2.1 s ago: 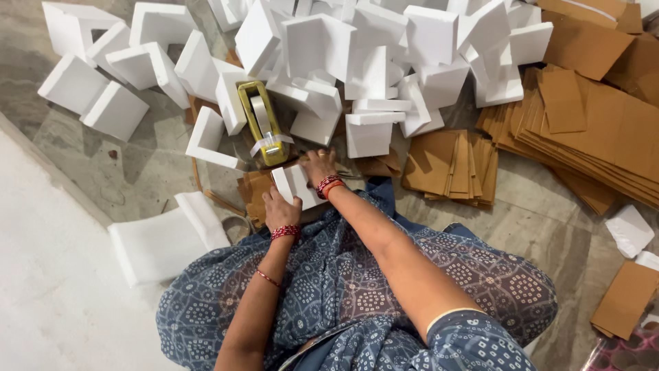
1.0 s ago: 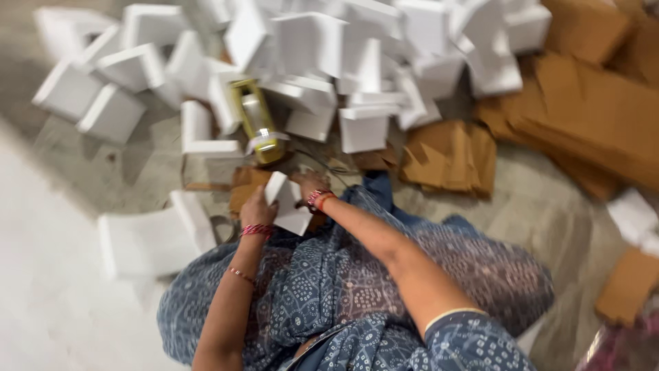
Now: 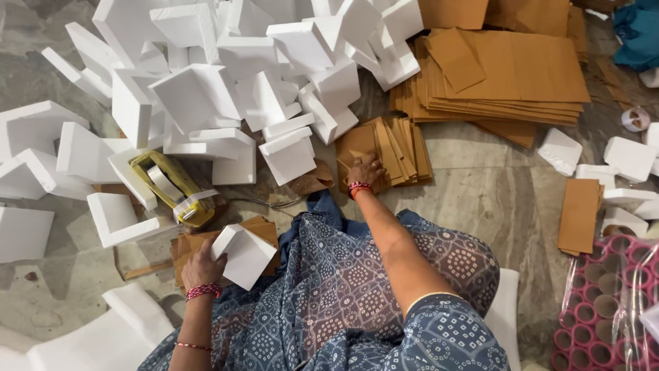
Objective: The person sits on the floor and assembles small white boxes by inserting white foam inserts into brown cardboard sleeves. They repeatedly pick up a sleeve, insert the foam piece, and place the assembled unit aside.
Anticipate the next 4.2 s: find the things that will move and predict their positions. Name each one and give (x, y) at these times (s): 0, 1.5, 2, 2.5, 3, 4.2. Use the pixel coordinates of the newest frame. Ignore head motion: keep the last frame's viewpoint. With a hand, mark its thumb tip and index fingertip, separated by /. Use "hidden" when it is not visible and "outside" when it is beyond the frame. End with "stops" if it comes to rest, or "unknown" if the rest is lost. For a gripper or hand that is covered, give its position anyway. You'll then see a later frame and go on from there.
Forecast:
white foam corner piece: (244, 256) (244, 250) (235, 245) (239, 234) (237, 236) (217, 252)
small brown cardboard piece: (359, 149) (285, 164) (254, 264) (253, 265) (259, 257) (236, 275)
white foam corner piece: (325, 114) (340, 130) (334, 132) stops
left hand: (226, 255)/(217, 236) (226, 250)/(219, 234) (232, 246)/(226, 226) (239, 249)/(222, 229) (225, 246)/(223, 241) (204, 267)/(195, 253)
right hand: (356, 163)/(361, 159) (314, 173)/(306, 167) (259, 242)/(251, 233) (257, 237)/(256, 224) (250, 229)/(226, 205) (233, 244)/(220, 238)

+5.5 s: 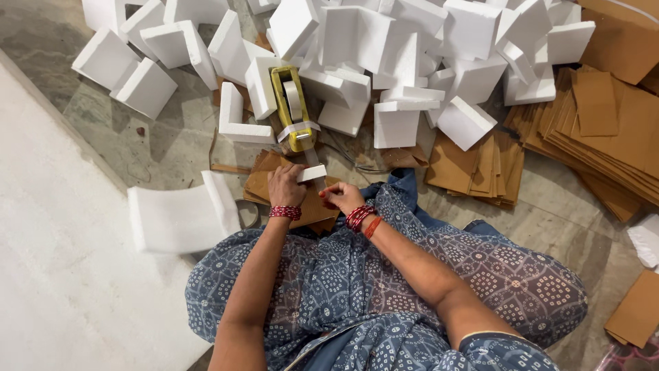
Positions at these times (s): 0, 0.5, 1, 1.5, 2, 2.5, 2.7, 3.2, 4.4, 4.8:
small brown cardboard piece: (314, 203) (315, 203) (319, 199) (318, 203) (318, 210) (313, 206) (317, 205) (323, 201) (331, 201) (333, 205)
left hand: (303, 182)/(306, 168) (304, 184)/(305, 169) (309, 184)/(306, 168) (309, 183)/(305, 171) (309, 187)/(305, 175) (294, 189)/(293, 173) (302, 184)/(299, 168) (312, 177)/(306, 164) (314, 182)/(311, 172) (317, 185)/(315, 173)
right hand: (324, 193)/(327, 193) (322, 179)/(327, 173) (303, 138)/(306, 147) (315, 177)/(320, 171) (318, 185)/(310, 162) (339, 179)/(332, 168) (328, 137)/(323, 132) (312, 150)/(317, 151) (314, 150)/(315, 151) (306, 145)/(307, 150)

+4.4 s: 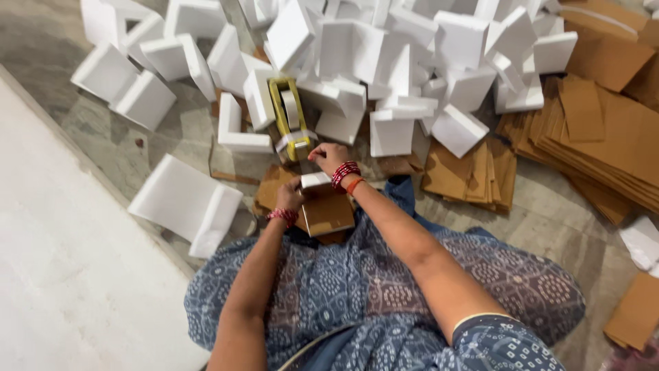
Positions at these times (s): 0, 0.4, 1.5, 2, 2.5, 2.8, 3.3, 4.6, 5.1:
white foam corner piece: (315, 181) (317, 185) (326, 196) (332, 166) (308, 175) (310, 177) (308, 175) (310, 178) (313, 185)
small brown cardboard piece: (327, 210) (330, 214) (331, 223) (331, 194) (312, 206) (309, 209) (307, 208) (313, 205) (312, 210)
left hand: (310, 192)/(308, 182) (313, 195)/(311, 183) (312, 202)/(315, 189) (317, 193)/(308, 189) (297, 185)/(304, 166) (296, 185)/(306, 167) (295, 182)/(302, 169) (299, 185)/(303, 171) (301, 184)/(303, 177)
right hand: (310, 160)/(311, 162) (303, 155)/(303, 160) (318, 181)/(320, 177) (344, 176)/(358, 160) (332, 185)/(338, 183) (306, 138)/(308, 137) (313, 160)/(318, 161) (298, 143)/(301, 150) (307, 179)/(313, 180)

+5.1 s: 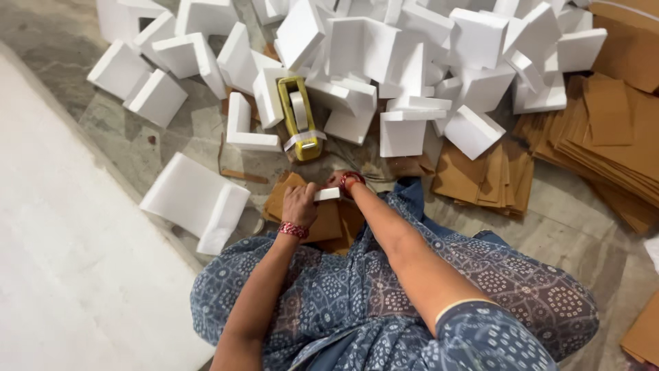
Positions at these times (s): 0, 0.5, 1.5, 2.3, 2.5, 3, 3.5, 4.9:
white foam corner piece: (326, 195) (328, 196) (330, 193) (335, 188) (332, 187) (328, 187) (328, 188) (337, 183)
small brown cardboard piece: (325, 221) (326, 224) (334, 224) (328, 224) (323, 224) (337, 219) (342, 220) (334, 209)
right hand: (321, 187)/(327, 188) (334, 202)/(324, 177) (308, 142)/(316, 147) (325, 205)/(322, 205) (324, 205)/(322, 204) (319, 161)/(318, 163) (316, 160)/(318, 164) (351, 201)/(349, 169)

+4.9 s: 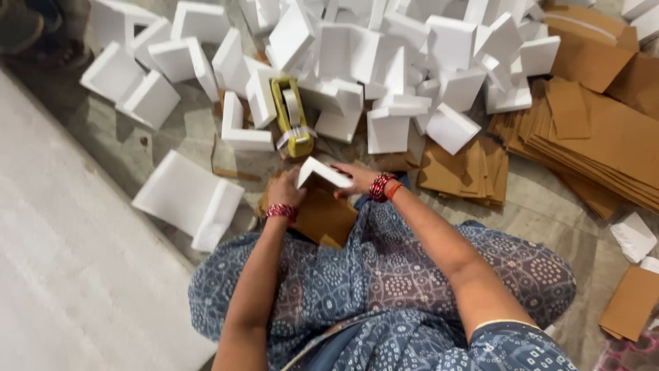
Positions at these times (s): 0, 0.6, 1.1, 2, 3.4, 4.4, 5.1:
white foam corner piece: (320, 172) (311, 168) (320, 171) (325, 186) (340, 222) (309, 179) hidden
small brown cardboard piece: (318, 198) (318, 193) (313, 201) (316, 206) (329, 195) (310, 209) hidden
left hand: (304, 188)/(299, 168) (305, 182)/(302, 165) (303, 185)/(300, 167) (306, 194)/(304, 173) (326, 212)/(335, 199) (294, 205)/(293, 197) (284, 210)/(277, 203)
right hand: (334, 188)/(330, 158) (305, 140)/(308, 142) (323, 198)/(322, 192) (311, 156)/(312, 156) (336, 180)/(338, 167) (344, 200)/(337, 171) (516, 9)/outside

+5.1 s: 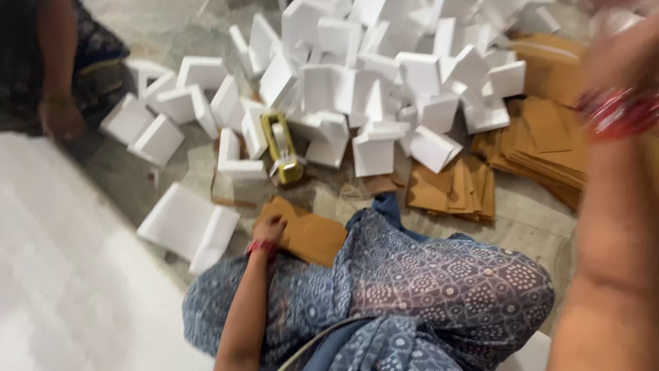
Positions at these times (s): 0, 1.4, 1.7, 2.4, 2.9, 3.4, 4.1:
white foam corner piece: (374, 154) (369, 150) (367, 126) (318, 172) (309, 186) (309, 184) (303, 186)
long brown cardboard strip: (303, 232) (271, 168) (276, 162) (256, 166) (248, 170) (252, 172) (243, 171)
left hand: (287, 220)/(282, 214) (286, 212)/(274, 195) (284, 200)/(271, 197) (258, 207)/(251, 192) (262, 203)/(256, 194) (266, 204)/(253, 192) (266, 206)/(247, 192)
right hand: (490, 45)/(500, 4) (386, 153)/(380, 143) (389, 135)/(402, 135) (308, 186)/(322, 161) (302, 198)/(314, 178) (301, 197)/(315, 183) (295, 190)/(307, 184)

